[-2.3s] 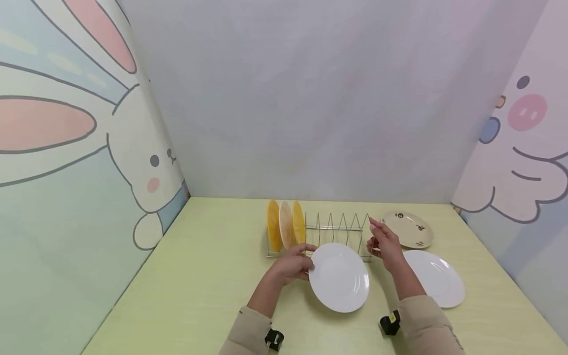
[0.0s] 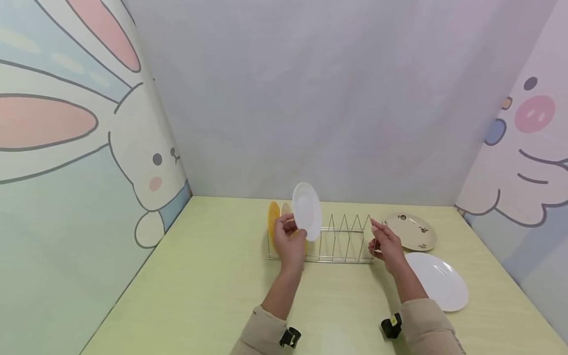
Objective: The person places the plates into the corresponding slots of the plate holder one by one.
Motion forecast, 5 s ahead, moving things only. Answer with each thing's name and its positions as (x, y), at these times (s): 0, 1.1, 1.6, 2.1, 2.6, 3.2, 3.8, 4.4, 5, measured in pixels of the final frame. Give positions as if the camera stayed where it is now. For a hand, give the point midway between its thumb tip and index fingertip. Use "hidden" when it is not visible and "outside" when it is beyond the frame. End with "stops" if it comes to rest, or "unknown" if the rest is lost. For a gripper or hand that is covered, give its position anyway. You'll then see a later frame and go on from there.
small white plate: (307, 211) (310, 223) (313, 226) (313, 226) stops
left hand: (299, 226) (306, 234) (312, 236) (311, 236) (312, 240) (291, 249) (266, 246) (262, 237) (265, 230)
right hand: (376, 225) (375, 225) (376, 225) (376, 226) (378, 227) (384, 245) (392, 263) (398, 272) (410, 277)

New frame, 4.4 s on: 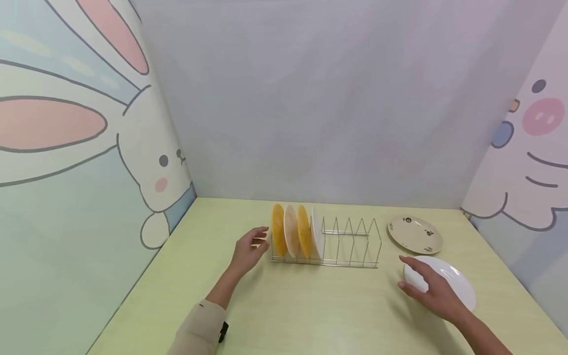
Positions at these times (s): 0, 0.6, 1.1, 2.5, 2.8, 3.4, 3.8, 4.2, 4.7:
large white plate: (446, 281) (446, 281) (440, 281) (428, 273) (430, 268) (430, 260) (428, 264) (422, 257) (407, 246)
right hand: (404, 275) (416, 280) (418, 287) (429, 279) (437, 273) (447, 261) (446, 263) (442, 258) (427, 245)

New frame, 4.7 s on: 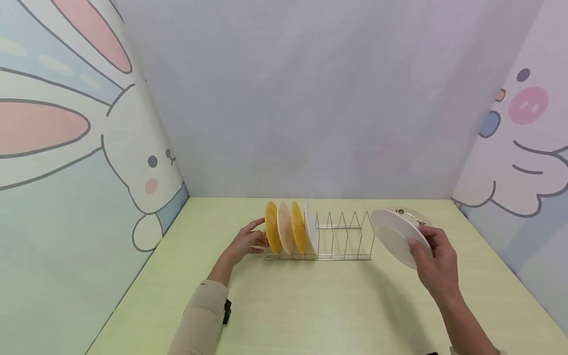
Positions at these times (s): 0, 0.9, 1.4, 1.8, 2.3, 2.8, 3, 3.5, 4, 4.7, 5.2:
large white plate: (400, 239) (361, 222) (341, 215) (335, 212) (326, 219) (322, 227) stops
right hand: (419, 237) (377, 222) (355, 216) (346, 214) (331, 225) (325, 232) (322, 232) (323, 232) (346, 242) (387, 243) (402, 238)

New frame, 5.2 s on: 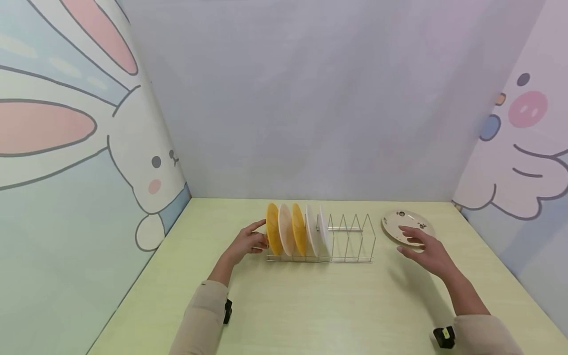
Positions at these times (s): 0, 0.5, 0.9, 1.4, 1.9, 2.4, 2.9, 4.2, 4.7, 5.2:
beige patterned plate: (408, 226) (408, 226) (409, 225) (411, 228) (408, 224) (405, 226) (400, 225) (343, 214) (341, 221) (340, 229)
right hand: (403, 240) (405, 236) (401, 241) (405, 243) (419, 231) (419, 228) (413, 231) (351, 227) (346, 235) (342, 238)

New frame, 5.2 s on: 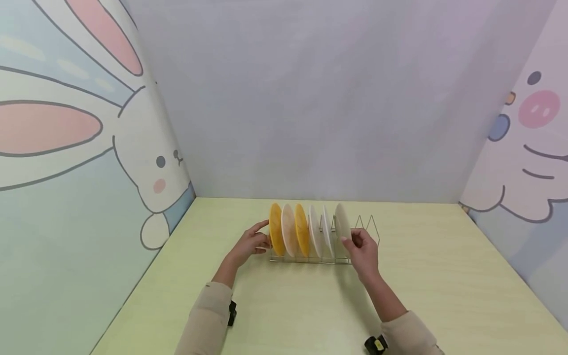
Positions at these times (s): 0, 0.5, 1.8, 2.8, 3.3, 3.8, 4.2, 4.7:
large white plate: (328, 232) (328, 232) (327, 232) (320, 236) (320, 236) (318, 234) stops
beige patterned plate: (343, 231) (340, 233) (340, 233) (333, 241) (334, 242) (327, 246) (322, 249) (320, 250)
metal wire plate rack: (324, 247) (324, 247) (323, 248) (320, 253) (320, 252) (320, 256) stops
yellow plate: (276, 230) (276, 230) (275, 226) (273, 214) (273, 213) (287, 201) (297, 198) (296, 198)
pale pink plate: (289, 230) (289, 230) (288, 227) (283, 219) (283, 218) (293, 208) (301, 206) (301, 205)
yellow plate: (302, 231) (302, 231) (302, 229) (294, 224) (294, 223) (301, 215) (306, 213) (305, 213)
left hand: (267, 232) (268, 234) (274, 238) (268, 232) (283, 239) (283, 225) (285, 219) (287, 234)
right hand: (345, 239) (350, 241) (374, 253) (378, 250) (370, 237) (362, 262) (351, 282) (352, 232)

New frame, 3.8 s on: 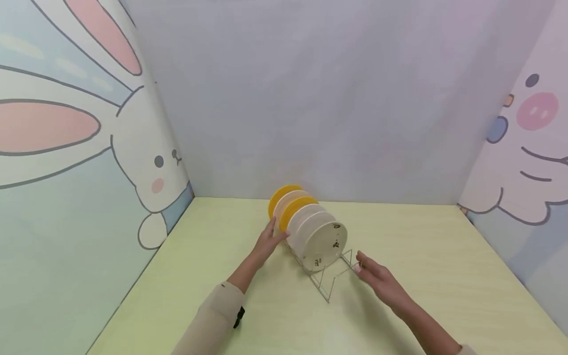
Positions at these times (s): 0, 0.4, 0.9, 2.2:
beige patterned plate: (324, 247) (319, 250) (318, 250) (314, 255)
yellow plate: (285, 201) (294, 198) (294, 198) (315, 196)
pale pink plate: (291, 208) (299, 206) (298, 206) (315, 204)
yellow plate: (298, 215) (303, 213) (303, 214) (315, 213)
left hand: (281, 225) (283, 219) (284, 234) (294, 229)
right hand: (359, 263) (348, 282) (349, 233) (343, 236)

